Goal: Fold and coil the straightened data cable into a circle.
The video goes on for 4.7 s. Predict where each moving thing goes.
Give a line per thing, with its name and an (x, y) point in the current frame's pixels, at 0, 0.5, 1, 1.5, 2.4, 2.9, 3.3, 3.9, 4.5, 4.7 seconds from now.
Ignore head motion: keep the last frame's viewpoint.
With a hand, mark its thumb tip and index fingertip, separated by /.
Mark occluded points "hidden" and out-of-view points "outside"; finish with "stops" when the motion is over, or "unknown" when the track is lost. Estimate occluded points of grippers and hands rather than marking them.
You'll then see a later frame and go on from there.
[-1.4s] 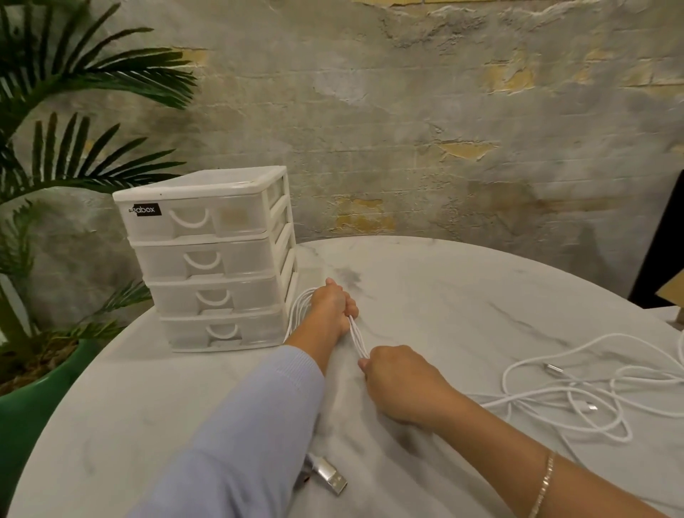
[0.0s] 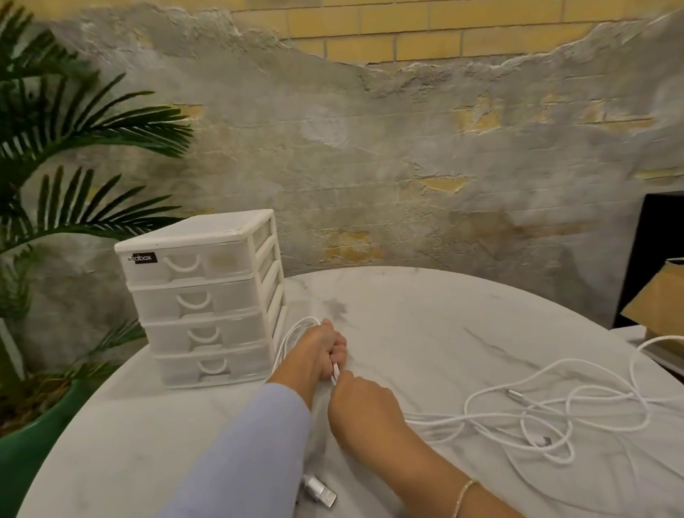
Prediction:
bunch of white USB cables: (337, 373) (334, 367) (331, 364) (333, 363) (341, 358) (340, 367) (332, 388) (353, 382) (351, 388) (355, 383)
left hand: (330, 319)/(335, 336) (325, 327)/(330, 330) (324, 310)/(344, 342) (332, 341)/(335, 342) (335, 343)/(353, 345) (335, 337)/(353, 342) (334, 345)/(336, 348) stops
right hand: (348, 386)/(343, 377) (344, 374)/(343, 373) (348, 374)/(339, 356) (345, 378)/(340, 343) (350, 370)/(348, 371) (351, 372)/(348, 359) (320, 389)/(328, 387) (481, 340)/(467, 343) (408, 382)/(382, 387) (449, 359)/(440, 369)

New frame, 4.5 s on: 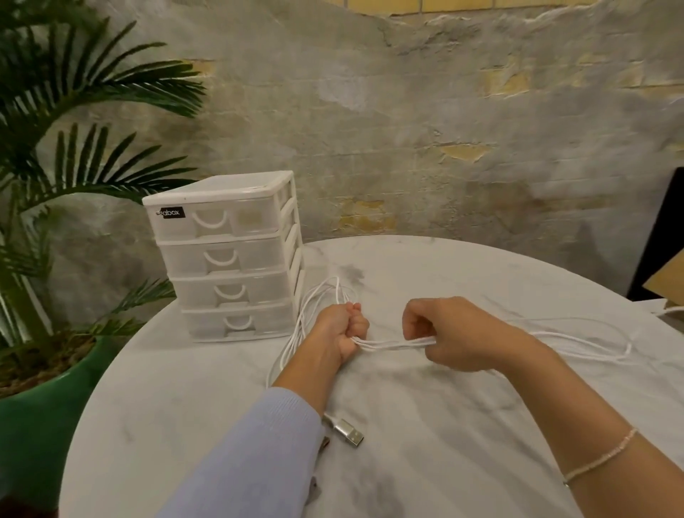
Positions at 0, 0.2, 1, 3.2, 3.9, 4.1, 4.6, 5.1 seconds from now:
bunch of white USB cables: (374, 345) (377, 341) (365, 345) (385, 353) (398, 387) (405, 382) (399, 376) (400, 380)
left hand: (352, 310)/(355, 309) (353, 309)/(357, 308) (351, 310)/(355, 309) (378, 320)/(404, 335) (381, 333)/(387, 348) (381, 340)/(381, 347) (373, 343)/(375, 344) (367, 336)/(369, 342)
right hand: (433, 339)/(409, 342) (472, 320)/(463, 329) (373, 345)/(378, 341) (399, 365)/(405, 397) (405, 400)/(421, 423) (460, 378)/(444, 374) (566, 231)/(559, 224) (502, 319)/(474, 299)

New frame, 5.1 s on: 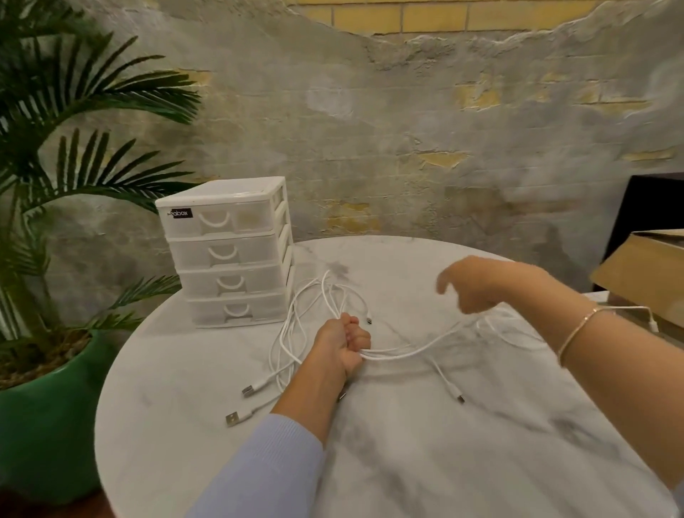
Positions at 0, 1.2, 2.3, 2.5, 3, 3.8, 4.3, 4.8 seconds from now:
bunch of white USB cables: (376, 355) (384, 352) (393, 358) (393, 360) (393, 363) (372, 369) (386, 364) (370, 340)
left hand: (349, 320)/(351, 323) (357, 323)/(360, 324) (357, 321)/(363, 325) (357, 319)/(363, 324) (357, 321)/(364, 324) (355, 324)/(361, 323) (363, 320)/(371, 324) (346, 308)/(374, 314)
right hand: (459, 302)/(438, 287) (489, 277)/(483, 267) (497, 187)/(499, 179) (530, 205)/(525, 221) (451, 253)/(461, 250) (374, 375)/(376, 366) (390, 375)/(399, 370) (379, 340)/(379, 342)

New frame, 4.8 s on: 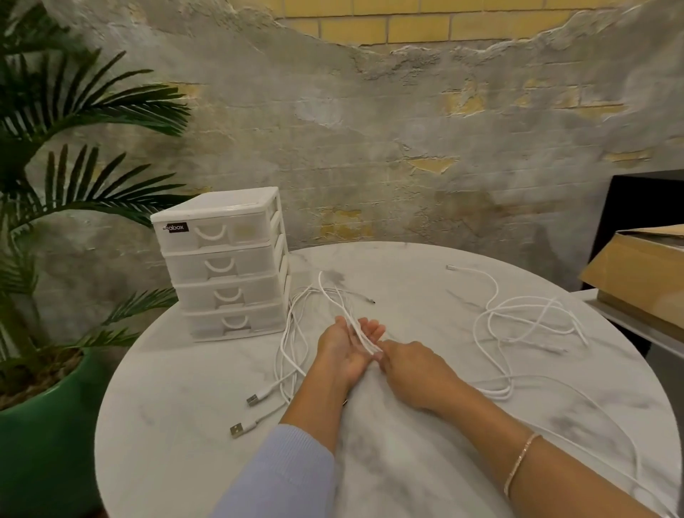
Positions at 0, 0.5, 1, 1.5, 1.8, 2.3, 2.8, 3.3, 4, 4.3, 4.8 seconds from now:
left hand: (344, 315)/(372, 320) (362, 320)/(376, 327) (356, 323)/(358, 328) (349, 321)/(358, 327) (354, 318)/(379, 324) (354, 319)/(364, 326) (356, 322)/(359, 329) (351, 306)/(379, 317) (336, 316)/(344, 328) (344, 319)/(350, 331) (341, 319)/(345, 328)
right hand: (378, 347)/(379, 349) (371, 335)/(370, 328) (370, 337)/(393, 374) (370, 347)/(391, 375) (391, 319)/(393, 337) (362, 340)/(366, 357) (377, 316)/(381, 344) (391, 311)/(390, 327) (442, 326)/(426, 326) (461, 248)/(462, 248) (497, 220)/(511, 208)

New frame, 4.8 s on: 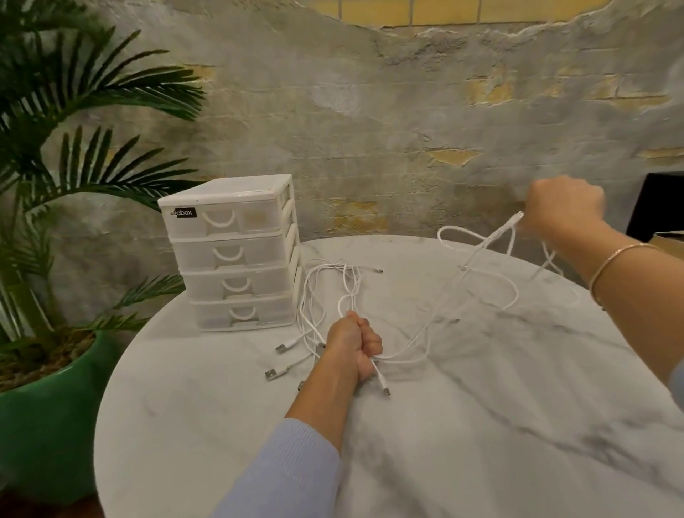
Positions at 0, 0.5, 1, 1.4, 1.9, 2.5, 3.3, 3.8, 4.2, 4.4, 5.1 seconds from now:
bunch of white USB cables: (390, 358) (394, 362) (394, 367) (395, 368) (398, 365) (399, 367) (402, 369) (405, 371) (408, 370) (407, 367) (406, 364)
left hand: (353, 315)/(357, 325) (354, 313)/(362, 326) (355, 311)/(361, 324) (354, 312)/(362, 324) (354, 311)/(360, 323) (354, 310)/(360, 323) (361, 303)/(371, 317) (417, 310)/(412, 310) (415, 314)/(403, 317) (394, 307)/(398, 307) (365, 302)/(390, 312)
right hand: (528, 216)/(544, 203) (524, 191)/(516, 192) (532, 254)/(525, 249) (507, 263)/(517, 269) (550, 274)/(541, 262) (583, 159)/(607, 155) (456, 233)/(447, 202) (415, 255)/(407, 215) (400, 274)/(391, 247) (419, 294)/(407, 265) (552, 304)/(565, 304)

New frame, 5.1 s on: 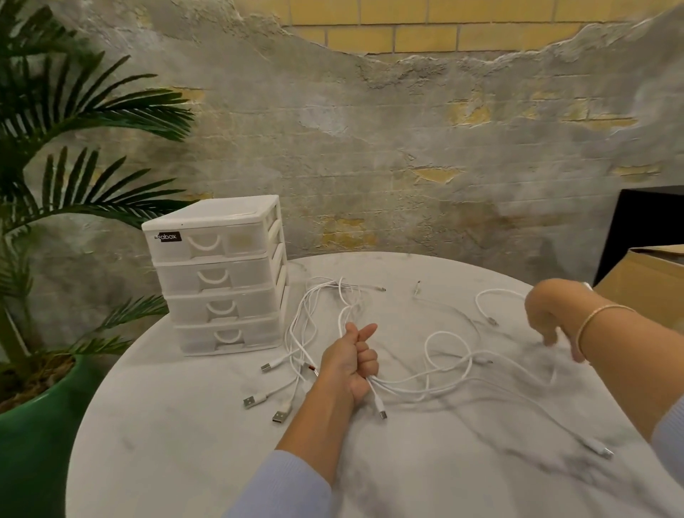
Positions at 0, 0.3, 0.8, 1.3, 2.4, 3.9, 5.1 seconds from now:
bunch of white USB cables: (393, 385) (385, 381) (378, 374) (375, 373) (391, 371) (383, 364) (417, 383)
left hand: (352, 323)/(376, 332) (349, 322)/(372, 326) (334, 324)/(354, 328) (340, 311)/(374, 328) (361, 333)/(364, 343) (350, 320)/(373, 327) (380, 339)/(385, 353)
right hand: (533, 322)/(546, 321) (379, 326)/(378, 311) (464, 308)/(506, 336) (357, 324)/(366, 334) (465, 285)/(487, 296) (403, 373)/(407, 398) (461, 335)/(466, 352)

